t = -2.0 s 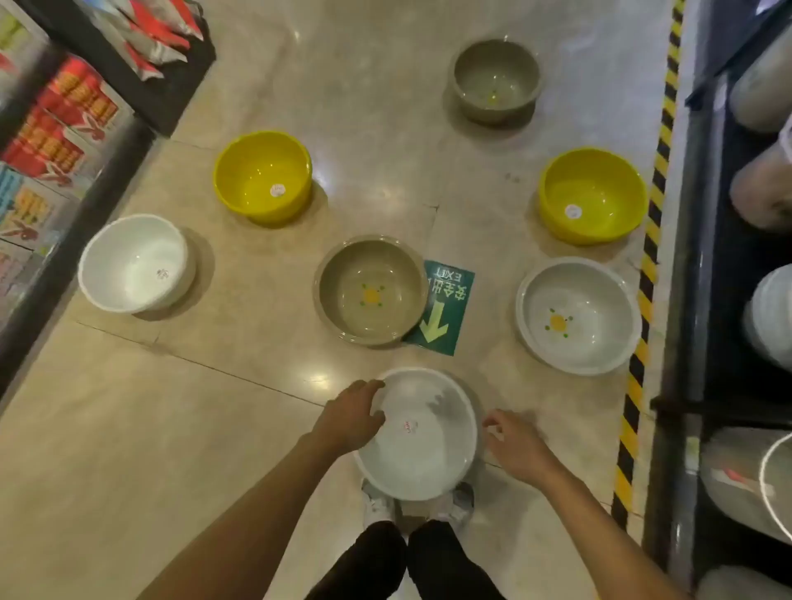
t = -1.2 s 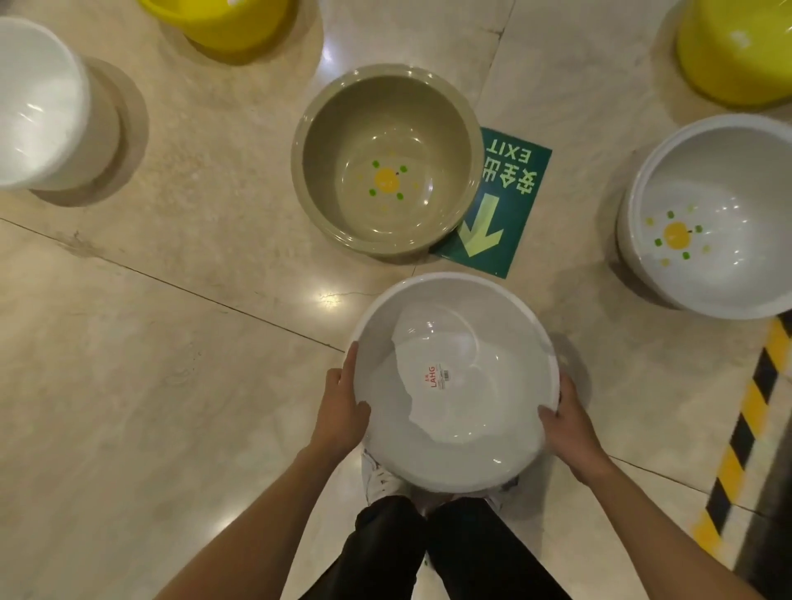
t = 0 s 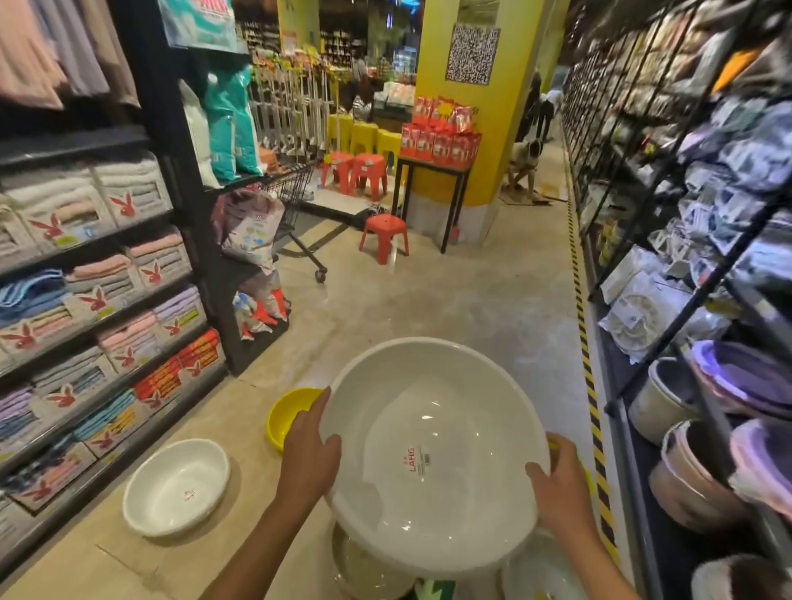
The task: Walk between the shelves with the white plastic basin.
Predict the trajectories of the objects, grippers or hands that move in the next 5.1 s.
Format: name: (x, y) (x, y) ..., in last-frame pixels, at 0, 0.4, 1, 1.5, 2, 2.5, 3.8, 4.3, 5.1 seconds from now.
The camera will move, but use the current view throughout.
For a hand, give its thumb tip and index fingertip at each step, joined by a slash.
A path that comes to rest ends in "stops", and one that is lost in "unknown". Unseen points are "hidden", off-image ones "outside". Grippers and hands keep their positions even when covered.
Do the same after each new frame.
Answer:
white plastic basin with red label: (433, 454) (427, 420) (399, 460) (381, 517) (378, 531) (368, 433) (242, 303) (177, 302) (149, 366)
tan plastic basin with turtle print: (369, 568) (369, 568) hidden hidden hidden hidden (260, 350) (196, 349) hidden
left hand: (333, 439)/(328, 387) (341, 410)/(336, 368) (348, 450)/(331, 440) (349, 506)/(339, 500) (340, 532)/(333, 514) (321, 428)/(317, 411) (165, 307)/(141, 284) (112, 317)/(78, 292) (101, 355)/(78, 341)
right hand: (528, 470)/(541, 438) (506, 425)/(505, 392) (452, 467)/(453, 445) (422, 528)/(429, 509) (417, 532)/(424, 518) (415, 428)/(415, 414) (312, 279)/(310, 264) (244, 288)/(238, 270) (218, 368)/(219, 351)

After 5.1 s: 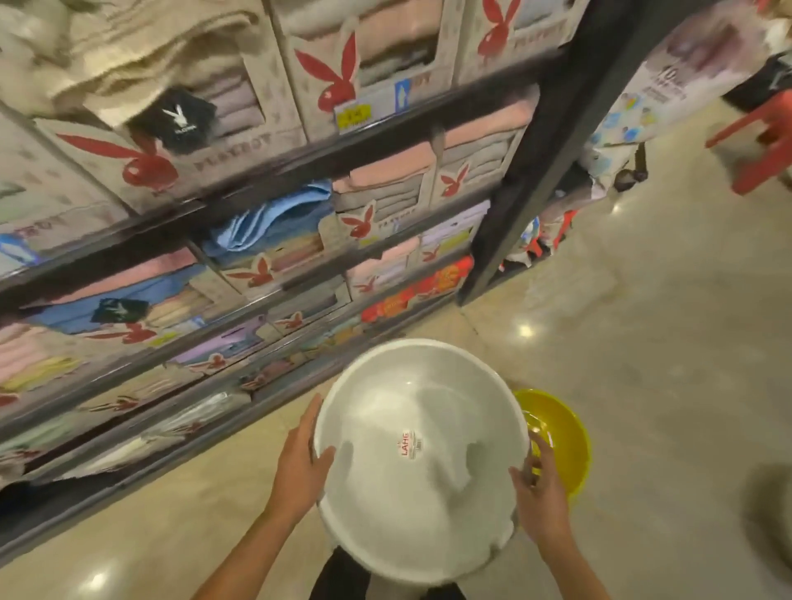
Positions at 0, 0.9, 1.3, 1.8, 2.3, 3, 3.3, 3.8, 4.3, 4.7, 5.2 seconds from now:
white plastic basin with red label: (422, 460) (378, 442) (390, 440) (485, 398) (700, 440) outside outside outside (744, 464) (638, 450) (558, 443)
tan plastic basin with turtle print: hidden hidden hidden hidden (574, 593) (706, 506) (721, 417) (742, 440) hidden hidden hidden
left hand: (361, 437)/(332, 389) (345, 430)/(335, 410) (353, 428)/(340, 406) (402, 370)/(396, 333) (572, 344)/(551, 261) (783, 250)/outside outside outside (754, 380)/(767, 356) (643, 395)/(653, 374) (565, 402)/(566, 387)
right hand: (515, 476)/(525, 434) (428, 451)/(435, 435) (438, 439)/(447, 423) (583, 420)/(597, 395) outside outside outside outside (772, 583)/outside (640, 525)/(672, 535) (557, 499)/(578, 509)

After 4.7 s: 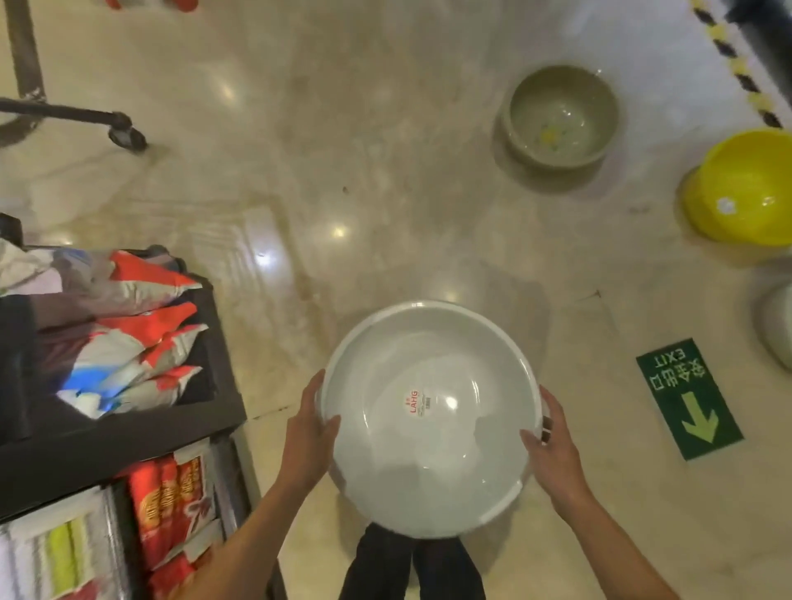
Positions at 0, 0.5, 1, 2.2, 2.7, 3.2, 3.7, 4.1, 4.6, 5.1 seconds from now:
white plastic basin with red label: (431, 418) (420, 407) (422, 405) hidden hidden hidden outside outside outside (598, 24)
left hand: (353, 409)/(330, 369) (372, 397)/(356, 375) (370, 399)/(358, 375) unknown
right hand: (519, 430)/(536, 389) (480, 420)/(494, 396) (475, 412)/(489, 391) unknown

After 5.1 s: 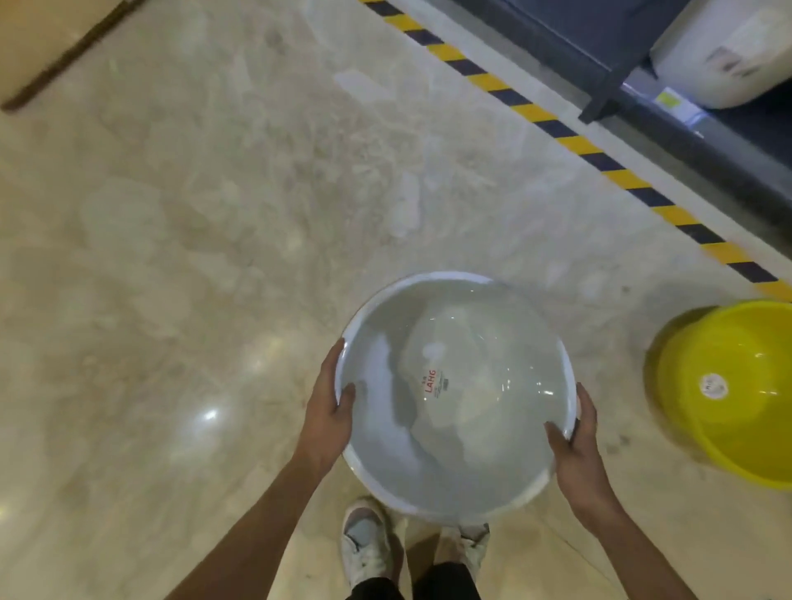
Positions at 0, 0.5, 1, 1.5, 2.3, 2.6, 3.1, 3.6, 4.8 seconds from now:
white plastic basin with red label: (455, 396) (465, 391) (463, 418) (514, 447) hidden hidden hidden hidden outside
left hand: (354, 374)/(341, 338) (373, 370)/(363, 339) (378, 403)/(368, 375) (319, 374)/(301, 307) unknown
right hand: (547, 417)/(575, 381) (556, 391)/(568, 366) (548, 427)/(564, 407) (708, 446)/(734, 398) unknown

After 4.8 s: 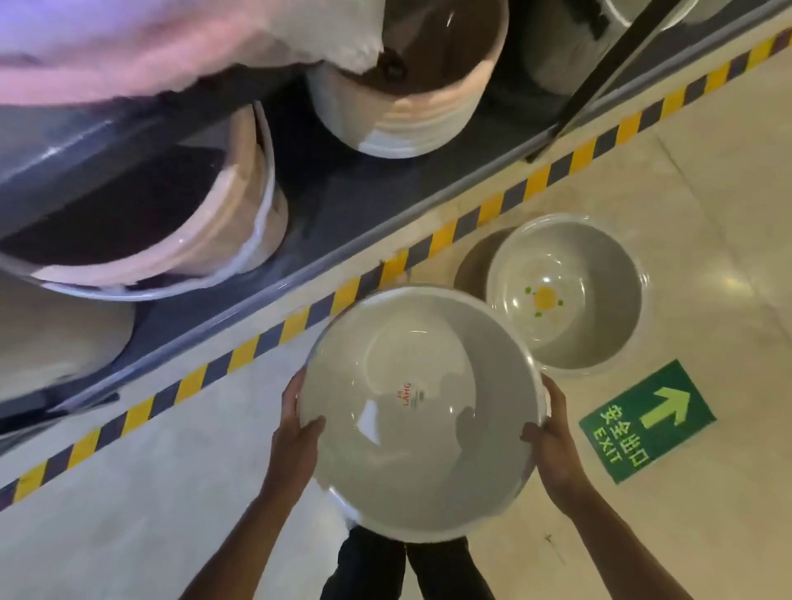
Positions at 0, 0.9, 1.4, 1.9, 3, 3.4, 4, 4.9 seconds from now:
white plastic basin with red label: (421, 413) (410, 411) (529, 483) hidden hidden outside (660, 267) (610, 281)
right hand: (517, 430)/(535, 374) (473, 416)/(492, 384) unknown

